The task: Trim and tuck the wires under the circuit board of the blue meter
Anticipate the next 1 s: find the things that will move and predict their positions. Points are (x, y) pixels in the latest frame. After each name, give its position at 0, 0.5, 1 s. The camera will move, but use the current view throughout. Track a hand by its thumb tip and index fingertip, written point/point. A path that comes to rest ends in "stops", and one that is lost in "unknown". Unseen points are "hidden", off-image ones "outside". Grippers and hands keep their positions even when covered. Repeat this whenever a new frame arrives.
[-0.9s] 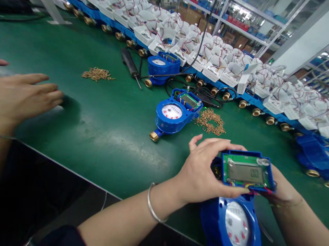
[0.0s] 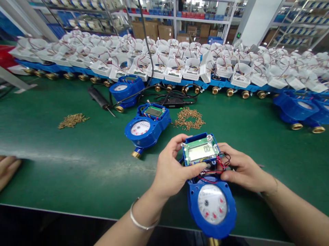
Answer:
LCD circuit board in blue tray with wires: (200, 151) (206, 153) (214, 169)
left hand: (207, 166)/(190, 140) (214, 170)/(197, 140) (219, 185)/(208, 151)
right hand: (221, 178)/(217, 175) (216, 154)/(207, 155) (214, 161)/(208, 161)

